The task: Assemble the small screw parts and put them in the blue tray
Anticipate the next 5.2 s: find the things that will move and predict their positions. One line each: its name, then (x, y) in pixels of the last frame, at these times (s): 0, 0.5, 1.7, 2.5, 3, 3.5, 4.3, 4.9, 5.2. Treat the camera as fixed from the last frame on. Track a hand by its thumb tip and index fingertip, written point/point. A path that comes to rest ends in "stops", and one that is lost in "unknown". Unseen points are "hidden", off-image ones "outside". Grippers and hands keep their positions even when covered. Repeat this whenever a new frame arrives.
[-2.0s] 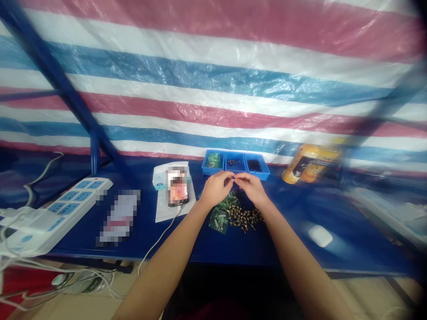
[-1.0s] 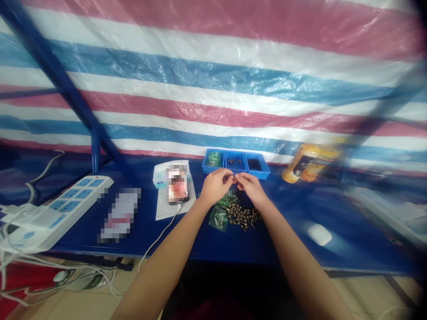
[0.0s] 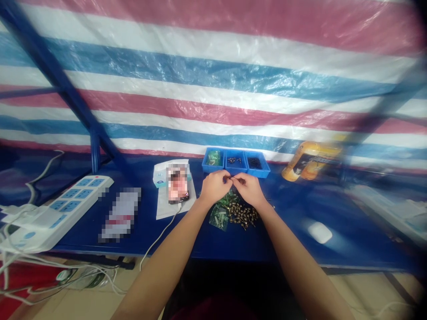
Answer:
left hand: (228, 181)/(231, 179) (228, 180)/(232, 180) (228, 177)/(231, 177) (226, 178)/(229, 177) (227, 177)/(229, 177) (227, 178)/(230, 177) (227, 178)/(230, 177) (236, 182)/(238, 182) (241, 183)/(239, 187)

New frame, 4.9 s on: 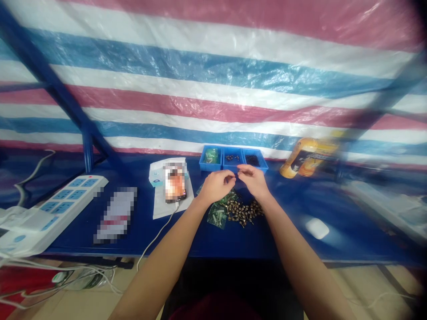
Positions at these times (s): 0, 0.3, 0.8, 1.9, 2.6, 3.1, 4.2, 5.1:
small black screw part: (238, 173) (237, 175) (234, 173) (245, 168) (234, 176) hidden hidden hidden
left hand: (234, 180)/(236, 180) (239, 181)/(238, 185) (237, 177)/(235, 184) (230, 175)/(230, 180) (234, 179)/(232, 181) (228, 177)/(230, 177) (224, 177)/(227, 176) (239, 182)/(237, 183)
right hand: (239, 175)/(237, 168) (237, 172)/(236, 165) (235, 172)/(234, 169) (245, 166)/(248, 172) (235, 174)/(238, 182) unknown

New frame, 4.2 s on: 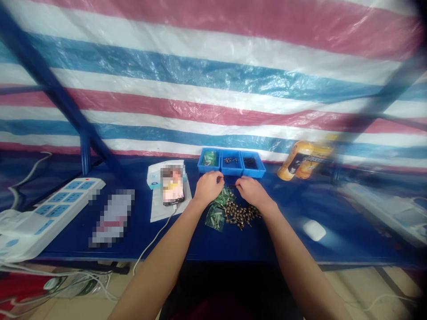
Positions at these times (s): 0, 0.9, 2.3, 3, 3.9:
small black screw part: (236, 185) (234, 177) (235, 174) (240, 171) hidden
left hand: (221, 180)/(224, 178) (236, 184)/(234, 185) (228, 179)/(229, 179) stops
right hand: (239, 185)/(237, 188) (235, 176)/(233, 172) (234, 172)/(242, 180) (241, 168)/(241, 172) unknown

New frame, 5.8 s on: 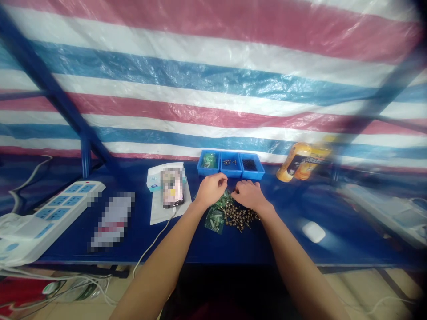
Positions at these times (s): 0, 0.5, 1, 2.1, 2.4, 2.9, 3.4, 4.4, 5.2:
small black screw part: hidden (233, 193) (236, 184) (231, 177) (230, 177) (243, 172) (251, 169) hidden hidden
left hand: (225, 182)/(229, 182) (225, 181)/(229, 181) (229, 183)/(232, 182) (230, 179)/(230, 176) (230, 178)/(230, 176) (230, 178)/(230, 178) (230, 178)/(229, 178) (228, 176)/(229, 176) (221, 173)/(223, 174)
right hand: (236, 191)/(238, 193) (237, 190)/(239, 193) (236, 185)/(238, 189) (231, 181)/(231, 181) (232, 180)/(230, 180) (243, 167)/(245, 179) (252, 165)/(250, 171) (244, 170)/(244, 173) (227, 178)/(229, 181)

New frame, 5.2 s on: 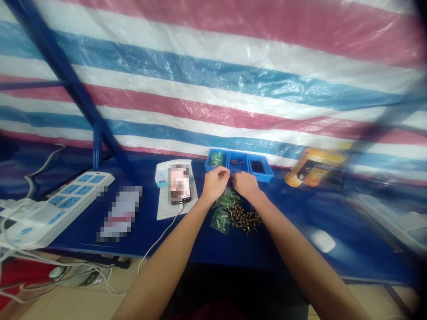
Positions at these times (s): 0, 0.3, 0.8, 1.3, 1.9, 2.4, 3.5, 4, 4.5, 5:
small black screw part: hidden (235, 188) (242, 181) (243, 180) (240, 180) (243, 177) (239, 181) (246, 177) (251, 174) hidden
left hand: (229, 174)/(231, 175) (229, 174)/(231, 176) (233, 177)/(235, 179) (243, 184)/(244, 185) (238, 181)/(239, 183) (230, 179)/(233, 186) (237, 183)/(237, 189) (239, 180)/(238, 185) stops
right hand: (234, 179)/(236, 182) (239, 186)/(240, 186) (241, 184)/(243, 187) (241, 175)/(244, 179) (243, 177)/(244, 178) (243, 177)/(242, 176) (241, 180)/(239, 184) (246, 174)/(249, 186) (251, 173)/(250, 175) (243, 181)/(242, 183)

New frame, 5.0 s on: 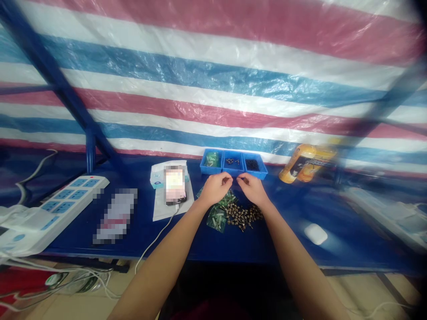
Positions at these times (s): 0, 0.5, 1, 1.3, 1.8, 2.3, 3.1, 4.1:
small black screw part: hidden hidden hidden hidden hidden (247, 194) (231, 178) (241, 192)
right hand: (238, 179)/(236, 180) (240, 176)/(238, 178) (256, 200)/(250, 199) (261, 203)/(250, 203) (254, 203)/(249, 202) (250, 197)/(246, 196) (233, 177)/(236, 185) (242, 193)/(241, 195)

